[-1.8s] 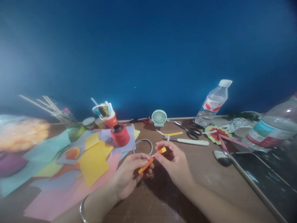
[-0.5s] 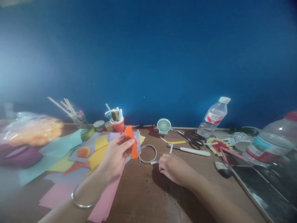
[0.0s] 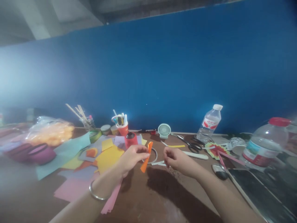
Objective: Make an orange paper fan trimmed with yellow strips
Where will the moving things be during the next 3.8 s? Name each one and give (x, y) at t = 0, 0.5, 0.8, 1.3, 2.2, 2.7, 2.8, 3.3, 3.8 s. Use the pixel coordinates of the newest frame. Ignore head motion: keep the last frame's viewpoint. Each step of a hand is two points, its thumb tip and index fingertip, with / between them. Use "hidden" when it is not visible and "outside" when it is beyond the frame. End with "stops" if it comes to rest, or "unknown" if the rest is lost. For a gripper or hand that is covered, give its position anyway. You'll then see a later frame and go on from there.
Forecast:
orange pleated paper with yellow trim: (147, 156) (161, 174) (160, 174) (154, 160) (163, 176) (158, 178) (155, 172) (154, 161) (158, 160)
left hand: (150, 154)/(150, 155) (164, 173)/(164, 172) (163, 170)/(162, 169) (156, 159)/(153, 158) (164, 175)/(163, 172) (161, 169)/(160, 167) (159, 165)/(159, 165) (154, 158)/(154, 159) (155, 158)/(154, 157)
right hand: (169, 160)/(166, 162) (169, 140)/(169, 142) (150, 146)/(148, 148) (160, 159)/(160, 161) (179, 146)/(177, 149) (158, 162)/(155, 163) (157, 162)/(155, 165) (160, 159)/(159, 162) (160, 159)/(161, 162)

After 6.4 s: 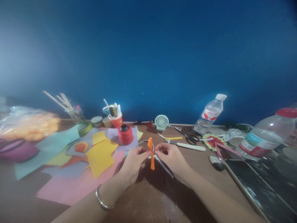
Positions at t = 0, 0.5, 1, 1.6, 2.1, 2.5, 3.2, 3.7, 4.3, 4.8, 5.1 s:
orange pleated paper with yellow trim: (152, 154) (140, 142) (138, 141) (148, 151) (150, 153) (150, 153) (150, 153) (150, 153) (149, 152) stops
thin red thread: (154, 152) (152, 143) (153, 142) (149, 151) (151, 152) (152, 151) (153, 152) (153, 151) (155, 149) stops
left hand: (151, 151)/(149, 155) (142, 142)/(138, 146) (139, 141)/(135, 145) (148, 149)/(146, 154) (150, 152)/(149, 155) unknown
right hand: (157, 152)/(156, 155) (163, 145)/(163, 148) (166, 144)/(167, 146) (150, 151)/(150, 149) (152, 152)/(153, 154) (154, 151)/(153, 154) (157, 151)/(153, 154) (158, 151)/(155, 153) (161, 149)/(159, 151) (163, 147)/(161, 149) (162, 148)/(163, 150)

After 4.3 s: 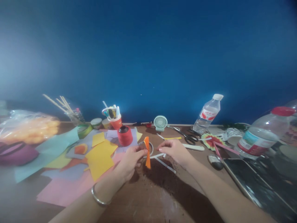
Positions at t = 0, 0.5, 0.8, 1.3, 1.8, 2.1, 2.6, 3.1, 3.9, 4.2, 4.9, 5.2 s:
orange pleated paper with yellow trim: (148, 152) (148, 152) (147, 151) (153, 160) (157, 169) (159, 178) (148, 158) (143, 145) (156, 172) (145, 163) (146, 146) (151, 159)
thin red thread: (154, 150) (155, 149) (155, 150) (156, 156) hidden hidden hidden (148, 150) hidden hidden (148, 151) (148, 151)
left hand: (149, 150)/(146, 153) (148, 149)/(145, 152) (148, 149)/(145, 152) (155, 159)/(155, 161) (158, 165)/(157, 172) (155, 175)/(156, 181) (148, 153)/(148, 156) (142, 143)/(143, 150) (151, 167)/(152, 171) (146, 156)/(147, 162) (143, 144)/(143, 151) (150, 155)/(148, 160)
right hand: (160, 149)/(158, 151) (162, 147)/(160, 149) (161, 149)/(162, 150) (158, 155)/(160, 158) (156, 156)/(156, 158) (157, 159)/(158, 162) (155, 159)/(153, 166) (154, 155)/(150, 155) (158, 156)/(159, 159) (154, 158)/(152, 163) stops

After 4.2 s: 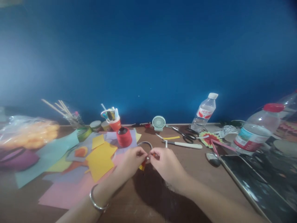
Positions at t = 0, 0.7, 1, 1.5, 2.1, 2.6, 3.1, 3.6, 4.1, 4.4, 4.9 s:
orange pleated paper with yellow trim: (144, 164) (145, 147) (150, 159) (144, 163) (146, 146) (150, 155) (156, 160) (150, 151) (149, 151) (157, 162) (150, 154)
left hand: (145, 157)/(146, 162) (142, 144)/(142, 151) (149, 155)/(148, 160) (146, 157)/(146, 160) (142, 144)/(143, 151) (147, 148)/(146, 151) (149, 156)/(151, 159) (145, 149)/(146, 151) (143, 147)/(143, 149) (149, 156)/(151, 160) (146, 152)/(148, 155)
right hand: (153, 157)/(151, 162) (153, 158)/(150, 162) (153, 157)/(152, 162) (153, 159)/(153, 166) (153, 159)/(152, 162) (152, 153)/(150, 158) (155, 150)/(154, 156) (151, 161)/(147, 159) (148, 160)/(146, 165) (157, 148)/(155, 153) (152, 160)/(150, 166)

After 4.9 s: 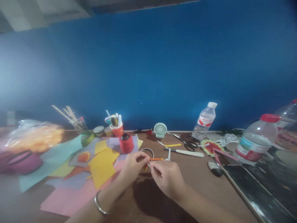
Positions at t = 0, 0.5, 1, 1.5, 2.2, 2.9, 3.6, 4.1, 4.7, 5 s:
orange pleated paper with yellow trim: (152, 160) (151, 158) (157, 171) (152, 157) (150, 156) (151, 157) (155, 160) (154, 161) (150, 159) (146, 155)
left hand: (148, 159)/(150, 161) (147, 153)/(147, 157) (152, 167)/(154, 168) (148, 157)/(148, 159) (147, 154)/(148, 158) (148, 156)/(150, 158) (153, 159)/(152, 163) (151, 160)/(151, 163) (150, 157)/(148, 160) (147, 154)/(145, 156)
right hand: (154, 166)/(152, 173) (151, 164)/(151, 173) (157, 158)/(155, 164) (153, 166)/(154, 177) (154, 157)/(151, 161) (153, 158)/(153, 160) (155, 161)/(157, 163) (155, 162)/(157, 164) (155, 157)/(156, 160) (160, 156)/(162, 159)

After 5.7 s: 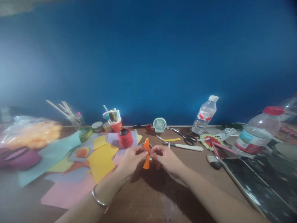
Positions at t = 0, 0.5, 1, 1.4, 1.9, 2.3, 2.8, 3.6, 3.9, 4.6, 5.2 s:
orange pleated paper with yellow trim: (147, 154) (159, 172) (149, 163) (146, 168) (145, 166) (149, 153) (155, 159) (145, 166) (145, 151) (148, 154) (149, 156)
left hand: (149, 152)/(147, 157) (151, 164)/(151, 169) unknown
right hand: (151, 156)/(151, 156) (157, 162)/(158, 166) (156, 162)/(155, 165) (156, 161)/(153, 162) (155, 159)/(152, 160) (155, 157)/(153, 161) (153, 161)/(154, 162) (153, 160)/(151, 165) (153, 157)/(152, 162) (153, 156)/(151, 157) (151, 157)/(152, 159)

